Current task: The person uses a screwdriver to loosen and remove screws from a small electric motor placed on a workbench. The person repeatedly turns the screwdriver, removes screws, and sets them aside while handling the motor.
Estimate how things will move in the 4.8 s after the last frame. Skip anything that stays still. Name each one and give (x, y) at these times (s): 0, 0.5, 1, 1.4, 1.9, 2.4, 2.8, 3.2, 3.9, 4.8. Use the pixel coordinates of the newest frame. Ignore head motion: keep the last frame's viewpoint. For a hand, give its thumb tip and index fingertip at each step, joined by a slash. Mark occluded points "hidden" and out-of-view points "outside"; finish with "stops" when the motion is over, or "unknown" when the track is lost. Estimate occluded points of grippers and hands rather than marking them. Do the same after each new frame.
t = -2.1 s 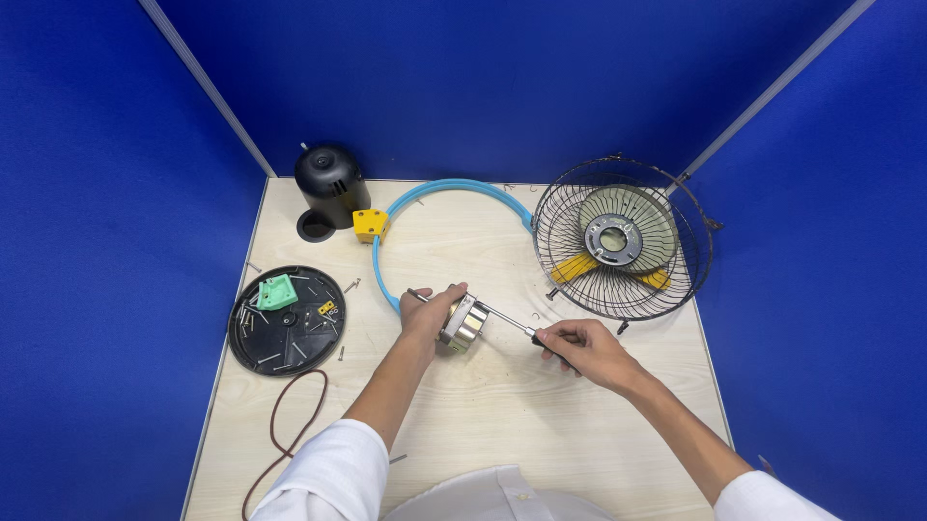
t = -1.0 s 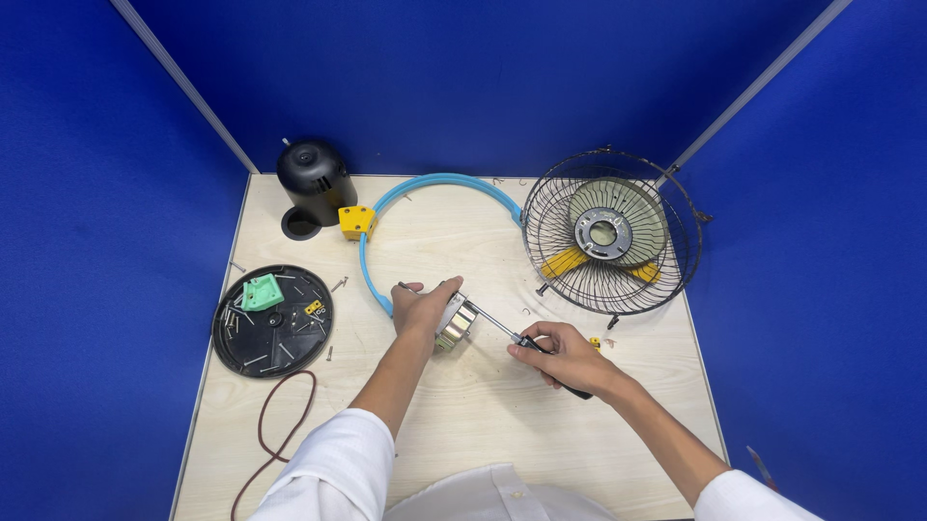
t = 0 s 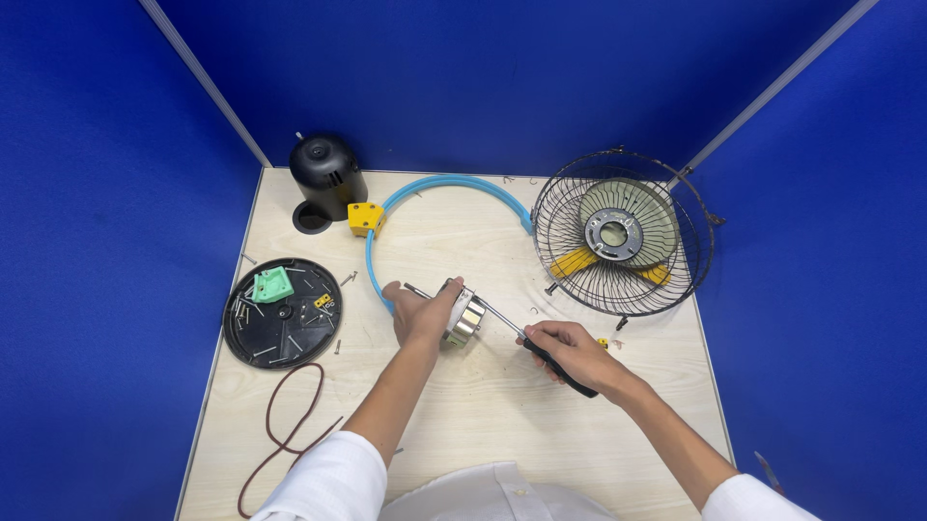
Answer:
black-handled screwdriver: (529, 343) (529, 343) (526, 342) (526, 343) (530, 334) (528, 335) (528, 330) (530, 331) (534, 322) (532, 319)
left hand: (461, 285)/(396, 289) (464, 278)/(456, 285) (453, 288)/(449, 288) (457, 285)/(447, 292) (454, 293)/(448, 296) (451, 286)/(444, 292) stops
right hand: (526, 333)/(520, 350) (526, 334)/(520, 348) (524, 334)/(519, 350) (524, 337)/(519, 346) (520, 340)/(533, 350) (528, 331)/(536, 355) (532, 329)/(529, 337) (531, 331)/(528, 339) (530, 337)/(537, 325) (530, 336)/(531, 327)

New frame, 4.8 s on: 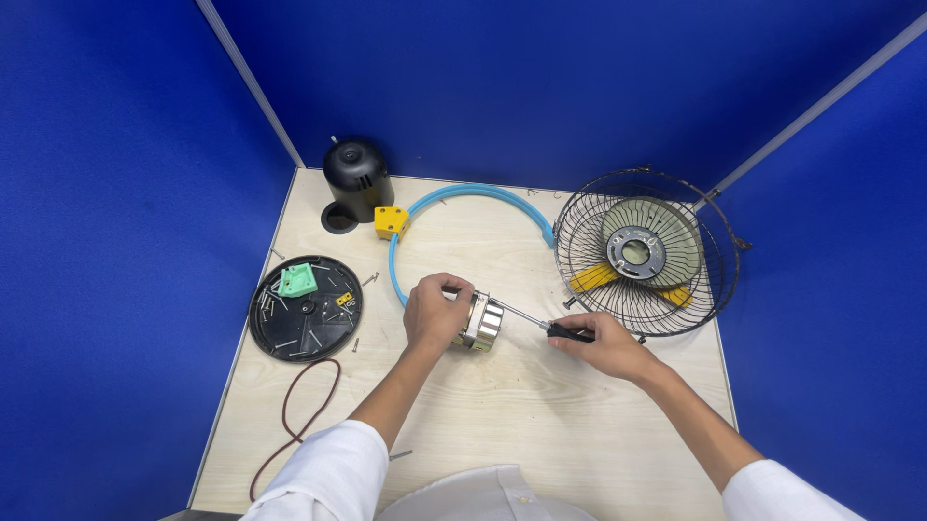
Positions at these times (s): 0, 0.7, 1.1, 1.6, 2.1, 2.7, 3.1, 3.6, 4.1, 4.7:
black-handled screwdriver: (553, 329) (554, 326) (554, 329) (553, 328) (553, 325) (553, 324) (556, 326) (556, 328) (572, 322) (522, 291)
right hand: (551, 345)/(552, 337) (551, 330)/(550, 329) (549, 347)/(557, 332) (542, 339)/(555, 335) (551, 326)/(551, 328) (550, 336)/(551, 326) (549, 341)/(556, 328) (551, 341)/(554, 331) (546, 338)/(551, 342) (495, 302)/(498, 304)

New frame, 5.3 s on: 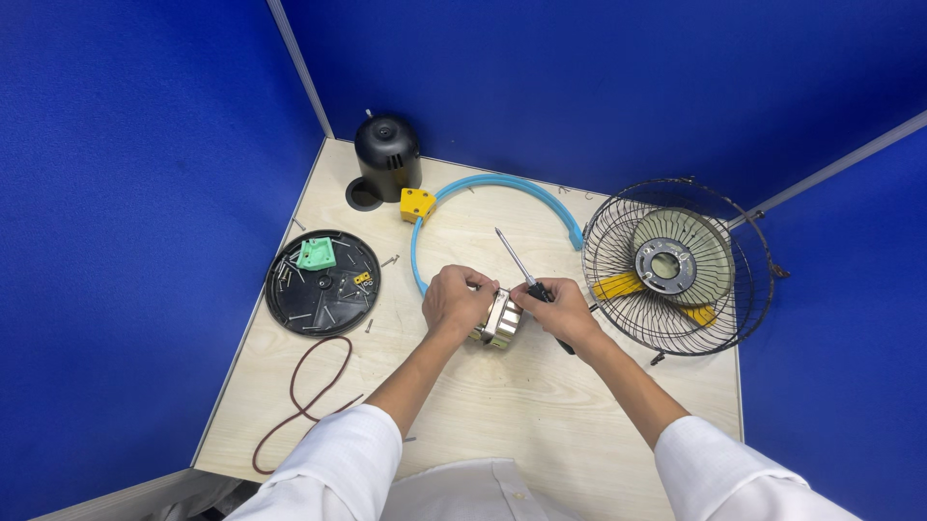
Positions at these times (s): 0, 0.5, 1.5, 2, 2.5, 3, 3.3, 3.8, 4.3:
silver electric motor: (497, 320) (500, 319) (526, 352) stops
black-handled screwdriver: (536, 289) (549, 295) (569, 293) (561, 290) (564, 286) (571, 286) (573, 285) (575, 281) (559, 283)
small metal screw: (504, 291) (503, 291) (522, 299) (520, 293) (524, 295) (533, 284) (528, 291) (533, 288) (529, 274)
left hand: (496, 286)/(488, 290) (496, 283)/(489, 287) (513, 286)/(516, 285) (518, 273)/(520, 275) (528, 276)/(528, 276) (530, 276)/(528, 278) (529, 275)/(530, 272) (535, 272)/(534, 276) (521, 261)/(522, 273)
right hand: (514, 299)/(512, 302) (530, 305)/(531, 308) (541, 301)/(532, 300) (531, 304)/(532, 294) (538, 292)/(536, 288) (545, 289)/(544, 286) (546, 286)/(546, 284) (549, 283)/(547, 283) (538, 280)/(543, 272)

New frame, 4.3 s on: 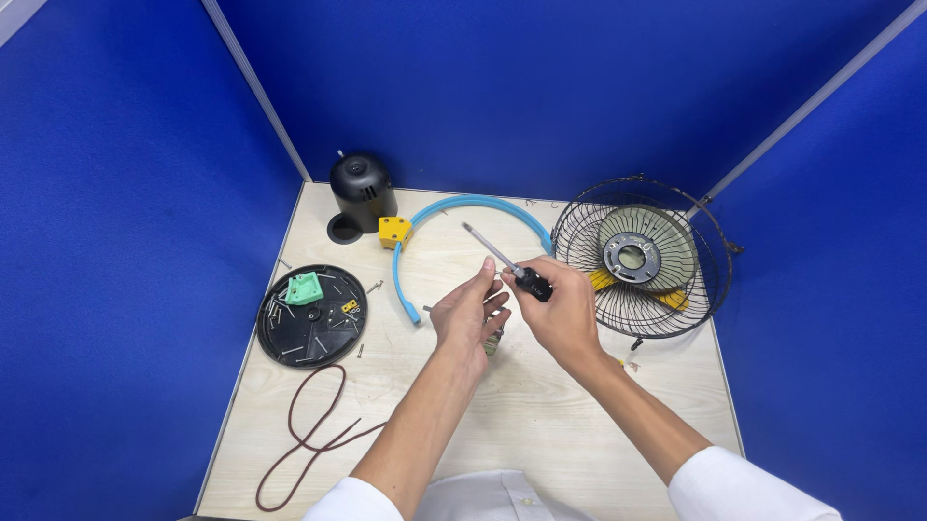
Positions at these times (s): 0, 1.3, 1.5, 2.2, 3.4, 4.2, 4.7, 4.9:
silver electric motor: (492, 340) (492, 340) (492, 340) (492, 340) (492, 340) (492, 340) (492, 340) (488, 305)
black-handled screwdriver: (526, 278) (542, 266) (536, 270) (537, 272) (516, 286) (544, 307) (556, 303) (556, 306)
small metal screw: (500, 275) (509, 269) (503, 277) (502, 277) (482, 289) (350, 324) hidden hidden
left hand: (491, 264)/(496, 277) (501, 260)/(512, 250) (496, 260)/(501, 273) (496, 273)/(502, 273) (476, 284)/(482, 287) (346, 332)/(332, 332) (444, 311)/(424, 301) (510, 354)/(454, 306)
right hand: (506, 277)/(510, 270) (514, 263)/(516, 288) (509, 272)/(512, 293) (507, 274)/(510, 291) (487, 284)/(501, 313) (519, 304)/(517, 319) (525, 315)/(540, 324) (528, 322)/(537, 326)

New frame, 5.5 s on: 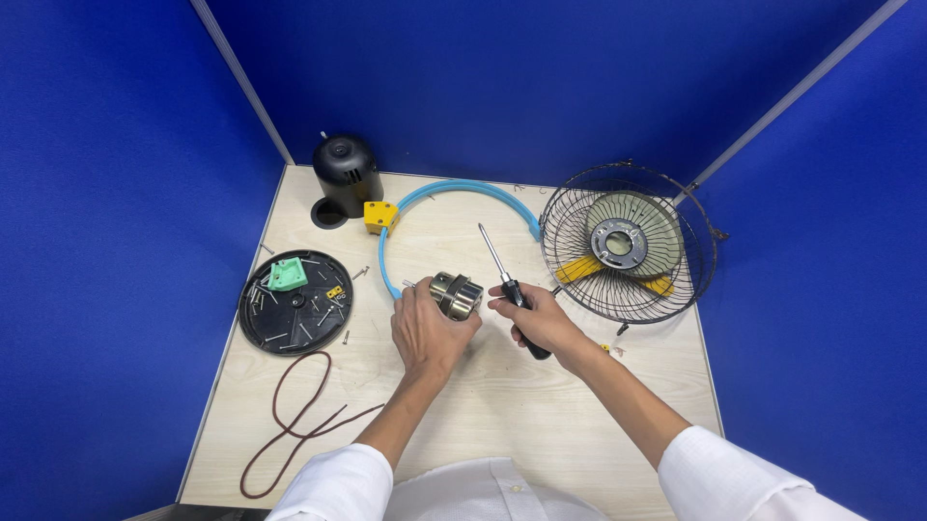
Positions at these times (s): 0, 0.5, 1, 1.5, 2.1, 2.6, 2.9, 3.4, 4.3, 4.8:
silver electric motor: (455, 297) (450, 304) (454, 316) (451, 319) (453, 319) (453, 319) (452, 319) (450, 319) (453, 306) (454, 305)
black-handled screwdriver: (511, 289) (528, 301) (523, 323) (523, 334) stops
left hand: (476, 320)/(434, 286) (481, 312)/(432, 291) (442, 287)/(426, 301) (450, 287)/(446, 297) (453, 288)/(445, 298) (452, 288)/(444, 298) (451, 288)/(446, 297) (451, 288)/(444, 297) (473, 293)/(440, 295) (472, 293)/(440, 296)
right hand: (492, 305)/(491, 300) (509, 311)/(507, 318) (516, 312)/(510, 334) (519, 326)/(518, 350) (516, 331)/(523, 355) (519, 331)/(522, 349) (517, 330)/(519, 354) (518, 332)/(512, 359) (511, 324)/(520, 363) (509, 327)/(524, 364)

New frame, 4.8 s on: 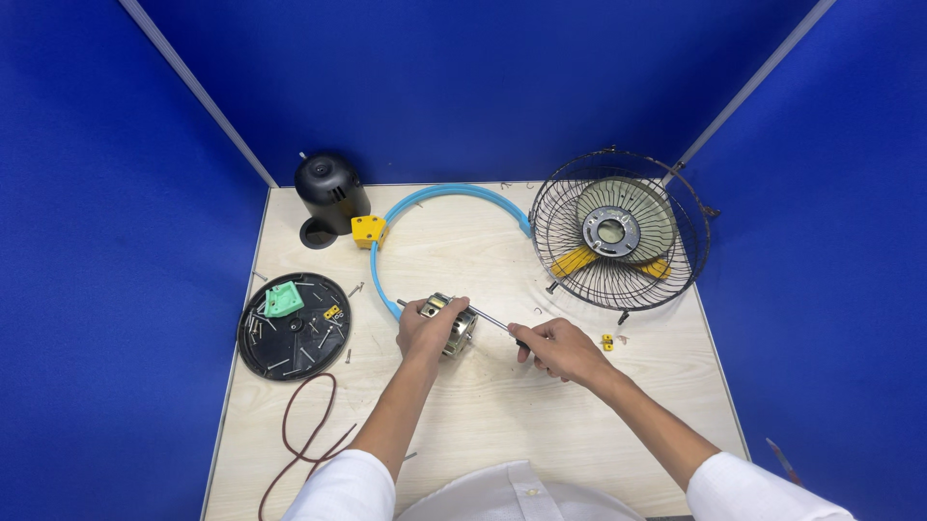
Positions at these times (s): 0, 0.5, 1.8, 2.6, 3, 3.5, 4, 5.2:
left hand: (467, 301)/(436, 307) (466, 299)/(443, 310) (467, 302)/(439, 310) (470, 301)/(441, 311) (471, 301)/(439, 311) (469, 300)/(441, 312) (466, 297)/(439, 310) (481, 313)/(439, 303)
right hand: (508, 330)/(527, 365) (507, 329)/(526, 361) (510, 335)/(524, 361) (511, 334)/(520, 365) (512, 333)/(522, 364) (508, 334)/(521, 367) (509, 328)/(509, 354) (495, 328)/(501, 349)

